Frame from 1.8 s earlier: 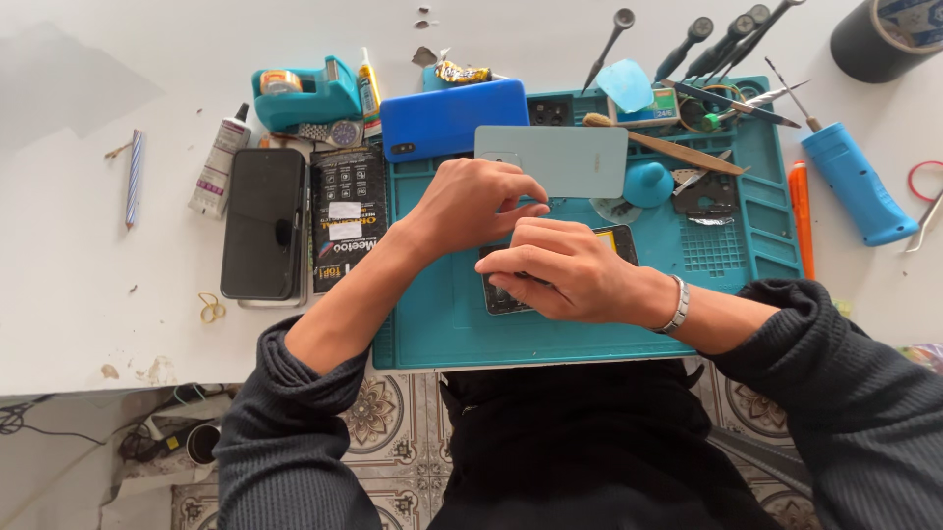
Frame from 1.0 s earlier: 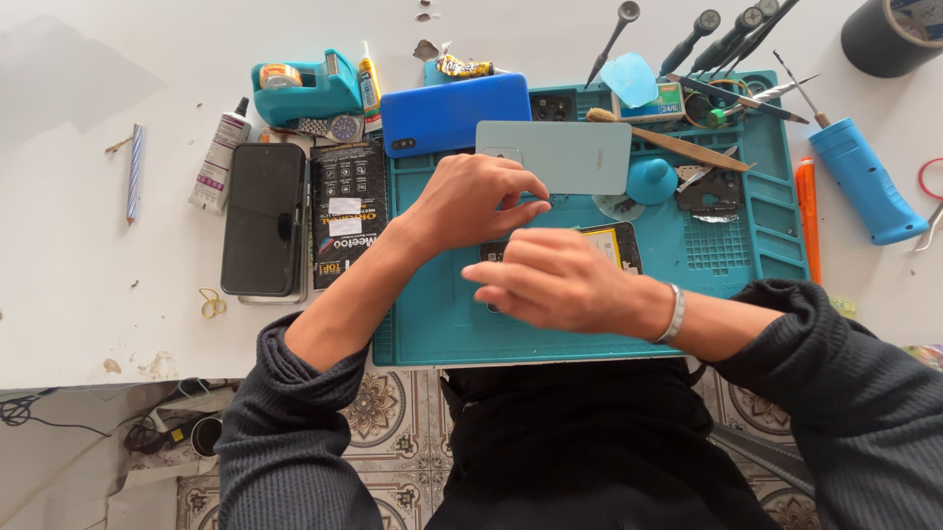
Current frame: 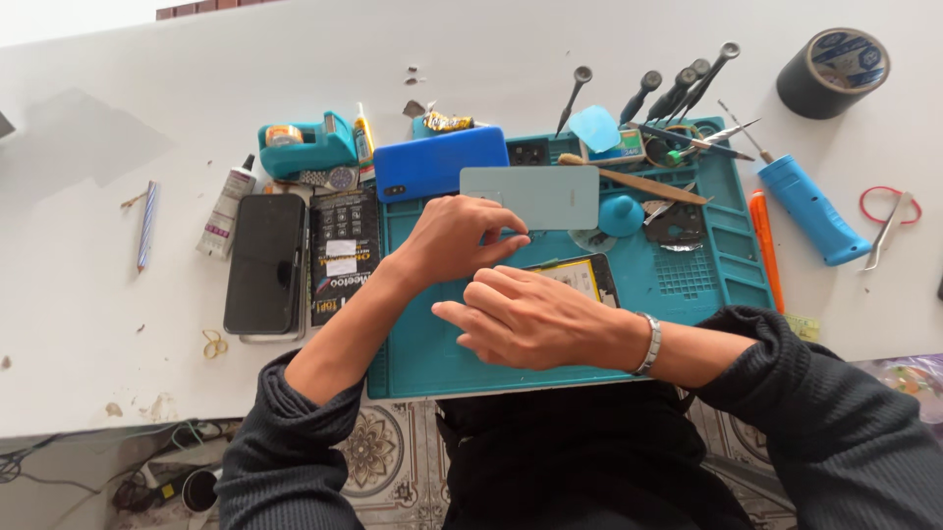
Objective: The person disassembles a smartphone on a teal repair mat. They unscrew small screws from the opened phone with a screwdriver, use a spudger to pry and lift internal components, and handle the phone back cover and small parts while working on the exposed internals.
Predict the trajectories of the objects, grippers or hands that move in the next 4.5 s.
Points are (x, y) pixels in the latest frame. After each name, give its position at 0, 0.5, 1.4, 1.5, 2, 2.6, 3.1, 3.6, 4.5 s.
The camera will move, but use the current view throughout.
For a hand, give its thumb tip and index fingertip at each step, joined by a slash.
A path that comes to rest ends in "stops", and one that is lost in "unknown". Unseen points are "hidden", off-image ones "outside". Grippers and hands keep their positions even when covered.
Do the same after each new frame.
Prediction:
black precision screwdriver with silver cap: hidden hidden hidden hidden (575, 262) (606, 265) (612, 259) (660, 207) (636, 261)
left hand: (523, 241)/(519, 235) (501, 234)/(498, 228) (551, 215)/(548, 211) (561, 217)/(558, 213) (570, 226)/(583, 217) (602, 231)/(608, 222) (611, 222)/(618, 216) (622, 217)/(626, 213) (619, 230)/(624, 225)
right hand: (474, 338)/(441, 303) (460, 304)/(437, 281) (539, 274)/(509, 242) (561, 286)/(523, 249) (577, 252)/(565, 246) (604, 264)/(592, 255) (615, 254)/(602, 244) (651, 198)/(652, 191) (622, 272)/(619, 259)

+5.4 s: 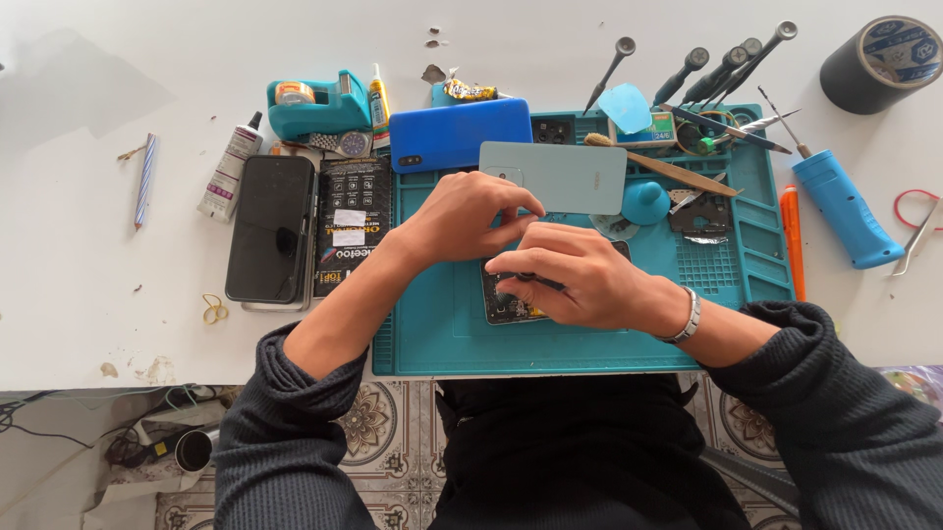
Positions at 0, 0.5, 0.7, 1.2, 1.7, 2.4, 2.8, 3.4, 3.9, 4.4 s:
black precision screwdriver with silver cap: (528, 277) (483, 281) (477, 294) (432, 269) (388, 245) (353, 229) (332, 220) (319, 222) (316, 229) (320, 234)
left hand: (526, 225)/(534, 214) (494, 229)/(504, 220) (488, 238)/(498, 229) (461, 198)/(470, 192) (438, 177)/(448, 171) (412, 168)/(420, 161) (383, 178)/(394, 166) (355, 176)/(365, 167) (351, 181)/(361, 173) (354, 184)/(365, 176)
right hand: (503, 291)/(493, 268) (465, 295)/(452, 273) (457, 310)/(443, 289) (404, 282)/(375, 258) (380, 261)/(352, 221) (373, 257)/(353, 215) (343, 240)/(326, 197) (305, 251)/(316, 214) (303, 258)/(313, 222) (308, 260)/(316, 226)

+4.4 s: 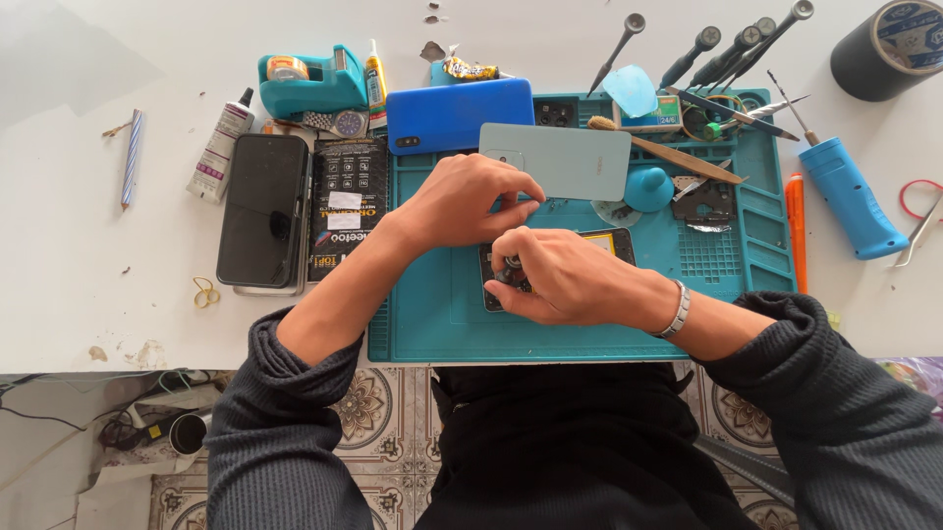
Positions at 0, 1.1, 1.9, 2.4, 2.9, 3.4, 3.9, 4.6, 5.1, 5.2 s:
black precision screwdriver with silver cap: (510, 268) (472, 227) (497, 183) (511, 170) (547, 153) (543, 174) (530, 159) hidden hidden hidden
left hand: (531, 212)/(537, 202) (509, 153)/(513, 147) (519, 129)/(523, 123) (527, 127)/(531, 121) (548, 114)/(551, 109) (544, 111)/(548, 107) (529, 112)/(533, 108) (519, 110)/(523, 103) (518, 98)/(526, 91) (520, 93)/(527, 88)
right hand: (494, 295)/(508, 261) (464, 244)/(465, 210) (480, 205)/(486, 169) (489, 193)/(500, 155) (532, 181)/(542, 145) (548, 184)/(545, 163) (525, 170)/(526, 148) (503, 177)/(520, 159) (526, 179)/(516, 142) (525, 173)/(515, 139)

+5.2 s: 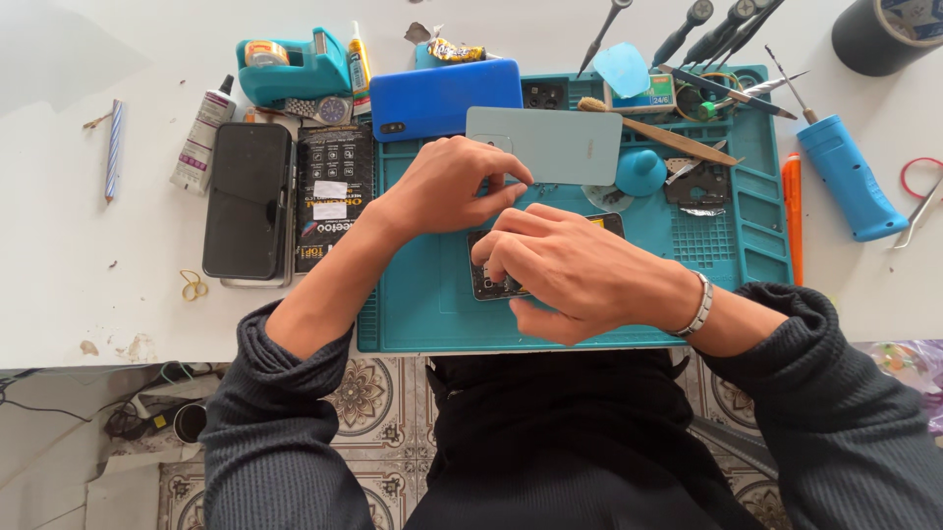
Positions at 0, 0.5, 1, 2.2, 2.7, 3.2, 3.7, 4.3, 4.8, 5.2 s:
black precision screwdriver with silver cap: hidden (539, 251) (562, 247) (608, 209) (631, 173) hidden hidden hidden hidden hidden
left hand: (516, 191)/(524, 184) (526, 185)/(532, 176) (555, 188)/(560, 181) (571, 193)/(580, 181) (597, 209)/(594, 203) (597, 215)/(587, 212) (593, 221)/(584, 220) (585, 237)/(579, 234) (485, 242)/(480, 253) (521, 335)/(509, 326)
right hand: (522, 305)/(509, 275) (539, 266)/(533, 241) (571, 265)/(544, 247) (581, 228)/(606, 209) (607, 171)/(637, 163) (564, 299)/(588, 284) (554, 307)/(580, 290) (531, 337)/(549, 329) (539, 326)/(527, 315) (523, 359)/(494, 324)

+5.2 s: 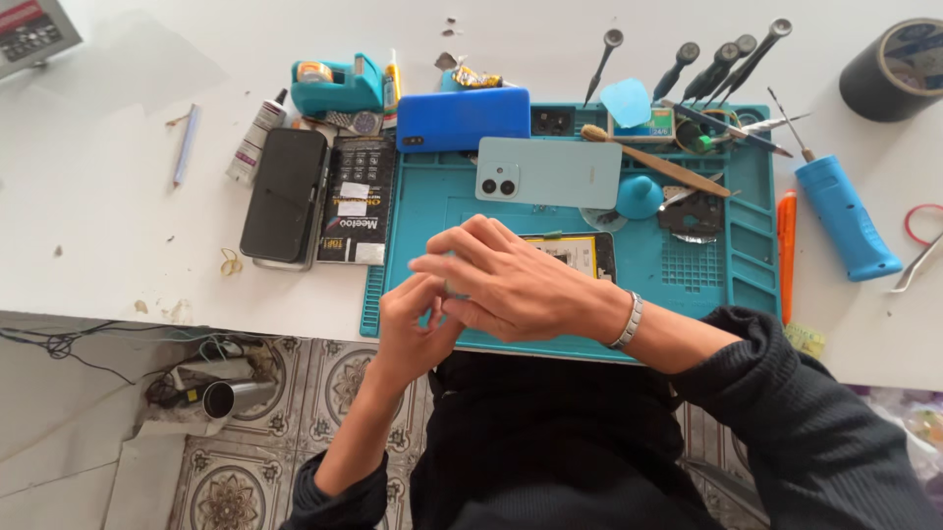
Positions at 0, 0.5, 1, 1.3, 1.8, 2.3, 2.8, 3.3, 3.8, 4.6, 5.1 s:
black precision screwdriver with silver cap: hidden (449, 254) (440, 255) (440, 254) (479, 174) (435, 207) (387, 183) (380, 185) (407, 209) (426, 237) (439, 242)
dark blue spudger with metal tips: (728, 128) (728, 128) (728, 128) (728, 128) (728, 128) (728, 128) (728, 128) (655, 69) (532, 46) (460, 216) (452, 251)
left hand: (468, 299)/(457, 288) (463, 284)/(437, 270) (422, 267)/(391, 292) (428, 266)/(412, 284) (464, 281)/(444, 240) (433, 205)/(423, 183) (404, 188)/(409, 189) (395, 177)/(373, 149) (444, 220)/(398, 234) (462, 240)/(417, 262) (467, 248)/(427, 262)
right hand: (452, 308)/(425, 269) (458, 270)/(446, 245) (447, 275)/(439, 250) (442, 277)/(438, 245) (476, 175)/(485, 145) (445, 220)/(433, 189) (469, 127)/(490, 99) (682, 84)/(684, 79) (544, 84)/(554, 75) (472, 241)/(464, 222) (474, 276)/(472, 264)

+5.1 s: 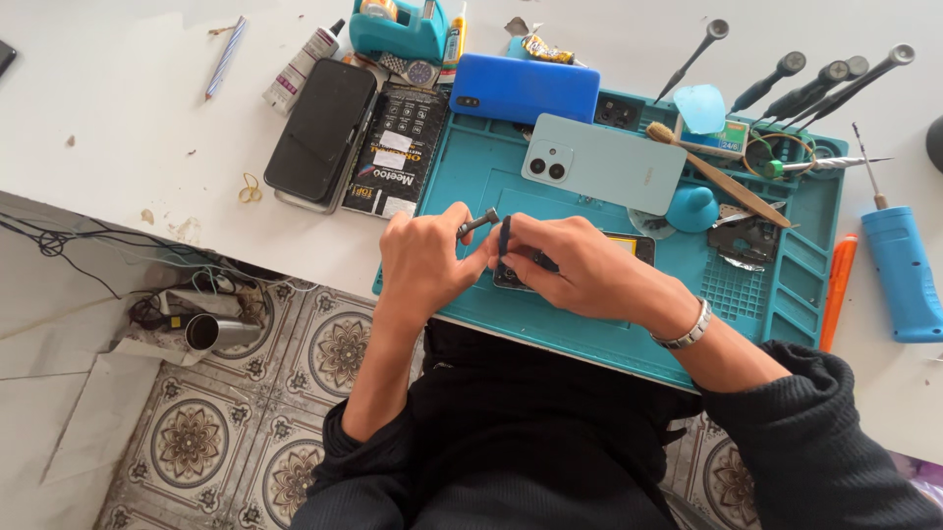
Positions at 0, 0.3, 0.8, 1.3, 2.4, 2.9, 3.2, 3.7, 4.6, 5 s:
black precision screwdriver with silver cap: (476, 224) (469, 225) (450, 229) (449, 232) (430, 232) (429, 230) (425, 230) (416, 233) (416, 243) (413, 245)
dark blue spudger with metal tips: (504, 237) (522, 207) (494, 217) (447, 273) (476, 215) (452, 235) (411, 301) (400, 322) (421, 288) (388, 321)
left hand: (503, 235)/(459, 242) (502, 237)/(455, 246) (482, 245)/(431, 253) (466, 249)/(433, 249) (463, 244)/(414, 256) (458, 243)/(413, 251) (450, 241)/(409, 248) (440, 246)/(400, 255) (444, 253)/(401, 263) (442, 256)/(398, 265)
right hand: (510, 265)/(510, 253) (510, 234)/(516, 216) (480, 247)/(511, 233) (462, 288)/(470, 270) (465, 237)/(488, 230) (468, 251)/(468, 243) (452, 288)/(459, 286) (445, 302)/(453, 298) (439, 296)/(440, 281) (439, 314)/(442, 306)

